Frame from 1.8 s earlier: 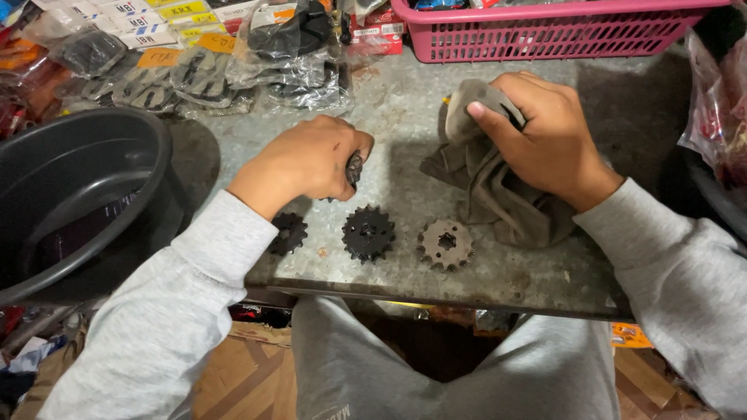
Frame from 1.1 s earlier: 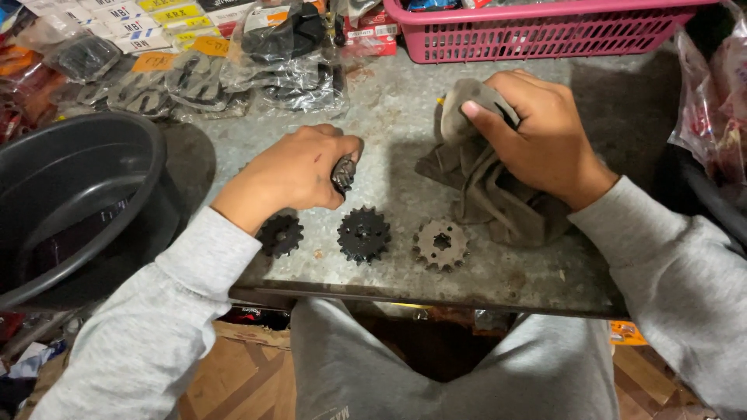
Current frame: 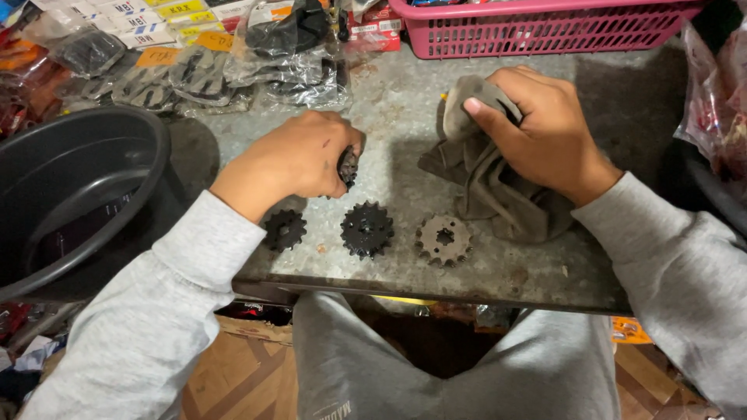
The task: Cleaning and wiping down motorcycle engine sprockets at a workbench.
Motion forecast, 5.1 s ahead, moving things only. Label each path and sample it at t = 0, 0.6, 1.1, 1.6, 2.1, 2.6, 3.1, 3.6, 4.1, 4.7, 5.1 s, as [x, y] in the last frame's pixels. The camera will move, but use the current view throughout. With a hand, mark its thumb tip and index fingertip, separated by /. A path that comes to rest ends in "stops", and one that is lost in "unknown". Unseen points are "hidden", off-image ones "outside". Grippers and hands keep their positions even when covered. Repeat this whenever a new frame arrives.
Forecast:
left hand: [332, 190]/[347, 160] [327, 179]/[342, 167] [342, 169]/[338, 102] [343, 188]/[359, 135] [345, 181]/[355, 140] [348, 183]/[353, 140] [343, 195]/[355, 140] [343, 195]/[359, 138] [342, 194]/[356, 137] [354, 182]/[351, 143] [351, 169]/[349, 134]

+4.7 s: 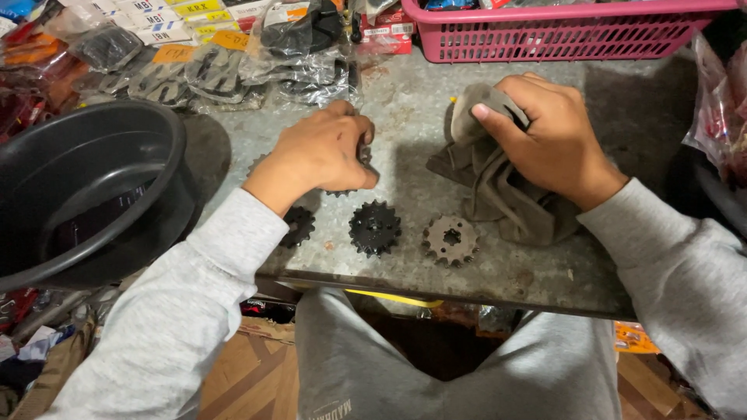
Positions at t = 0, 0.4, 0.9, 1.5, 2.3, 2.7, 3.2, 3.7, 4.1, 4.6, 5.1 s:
large silver sprocket: [362, 154] [361, 150] [358, 152] [350, 169] [352, 171] [351, 171] [352, 171] [353, 169] [356, 170] [352, 169] [350, 168]
left hand: [364, 180]/[362, 142] [361, 168]/[361, 134] [375, 188]/[367, 136] [331, 195]/[365, 168] [329, 188]/[363, 170] [329, 194]/[364, 169] [329, 195]/[363, 169] [345, 201]/[363, 173] [353, 198]/[363, 171] [335, 197]/[364, 170] [330, 195]/[363, 169]

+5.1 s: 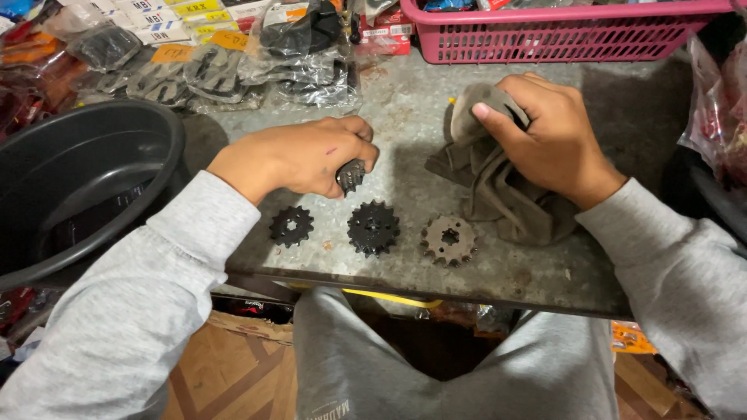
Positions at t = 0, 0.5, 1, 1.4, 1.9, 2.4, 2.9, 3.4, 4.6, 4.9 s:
grey-brown cleaning rag: [501, 182] [501, 183] [501, 183] [504, 185] [503, 182] [509, 150] [522, 73] [496, 65] [526, 176] [536, 167]
small silver sprocket: hidden hidden hidden [274, 168] [312, 140] [376, 93] hidden hidden [579, 86] [564, 83]
left hand: [329, 195]/[361, 169] [330, 197]/[362, 170] [337, 210]/[393, 141] [255, 165]/[269, 138] [272, 181]/[280, 151] [388, 77]/[388, 16] [511, 47]/[526, 33] [475, 32]/[509, 20] [483, 28]/[556, 63] [479, 32]/[550, 97]
right hand: [483, 112]/[494, 115] [482, 112]/[491, 113] [482, 112]/[491, 113] [483, 113]/[491, 112] [490, 109]/[494, 110] [520, 66]/[502, 74] [530, 52]/[527, 25] [476, 106]/[498, 12] [591, 101]/[573, 96] [578, 119]/[576, 98]

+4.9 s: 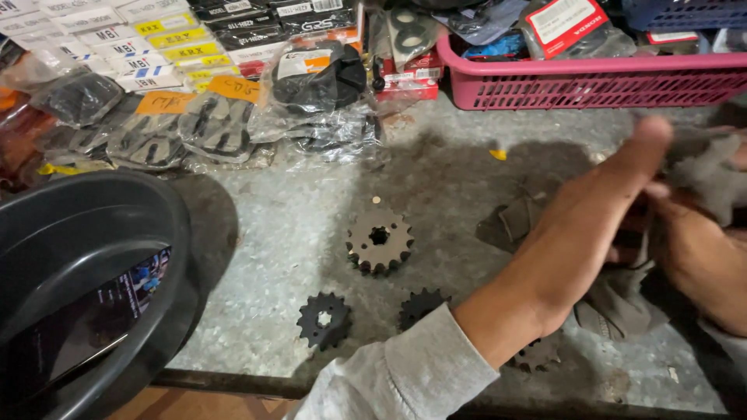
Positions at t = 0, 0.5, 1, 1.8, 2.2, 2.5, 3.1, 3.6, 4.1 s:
grey-brown cleaning rag: [636, 257] [641, 242] [639, 249] [638, 247] [640, 248] [653, 256] [627, 256] [619, 254] [611, 255]
small silver sprocket: [670, 163] [646, 163] [652, 166] [663, 171] [669, 169] [668, 162] [668, 149] [667, 136] [610, 111]
left hand: [639, 140]/[685, 196] [621, 132]/[687, 150] [635, 142]/[676, 171] [640, 140]/[684, 184] [634, 137]/[674, 163] [700, 187]/[724, 189] [659, 176]/[676, 154] [669, 185]/[675, 172] [670, 167]/[586, 86]
right hand: [655, 186]/[649, 161] [644, 193]/[680, 148] [663, 199]/[688, 152] [675, 197]/[689, 148] [682, 187]/[683, 142] [662, 189]/[678, 150] unknown

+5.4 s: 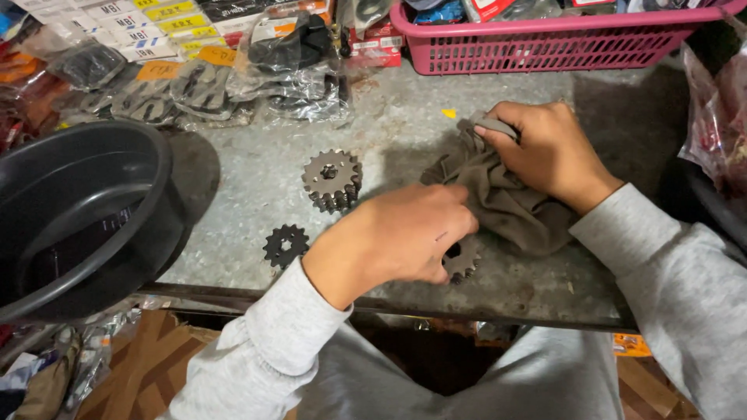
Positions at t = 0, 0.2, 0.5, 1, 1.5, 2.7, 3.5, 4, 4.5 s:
left hand: [441, 287]/[443, 237] [443, 291]/[441, 244] [440, 288]/[441, 247] [450, 284]/[478, 244] [451, 282]/[472, 250] [454, 278]/[469, 254] [487, 293]/[467, 263] [492, 290]/[471, 257] [493, 282]/[468, 261]

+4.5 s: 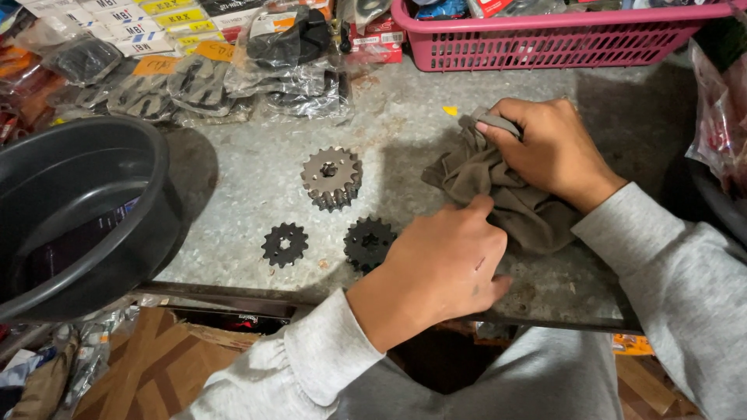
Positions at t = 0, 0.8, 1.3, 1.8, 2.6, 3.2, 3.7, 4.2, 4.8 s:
left hand: [496, 280]/[471, 258] [494, 295]/[474, 251] [470, 281]/[474, 251] [465, 274]/[476, 251] [466, 272]/[476, 253] [409, 319]/[408, 265] outside outside outside
right hand: [487, 133]/[491, 135] [487, 134]/[489, 133] [489, 133]/[490, 133] [487, 135]/[489, 134] [488, 134]/[488, 133] [489, 122]/[497, 125] [486, 127]/[486, 117] [483, 137]/[483, 125] [474, 136]/[477, 124]

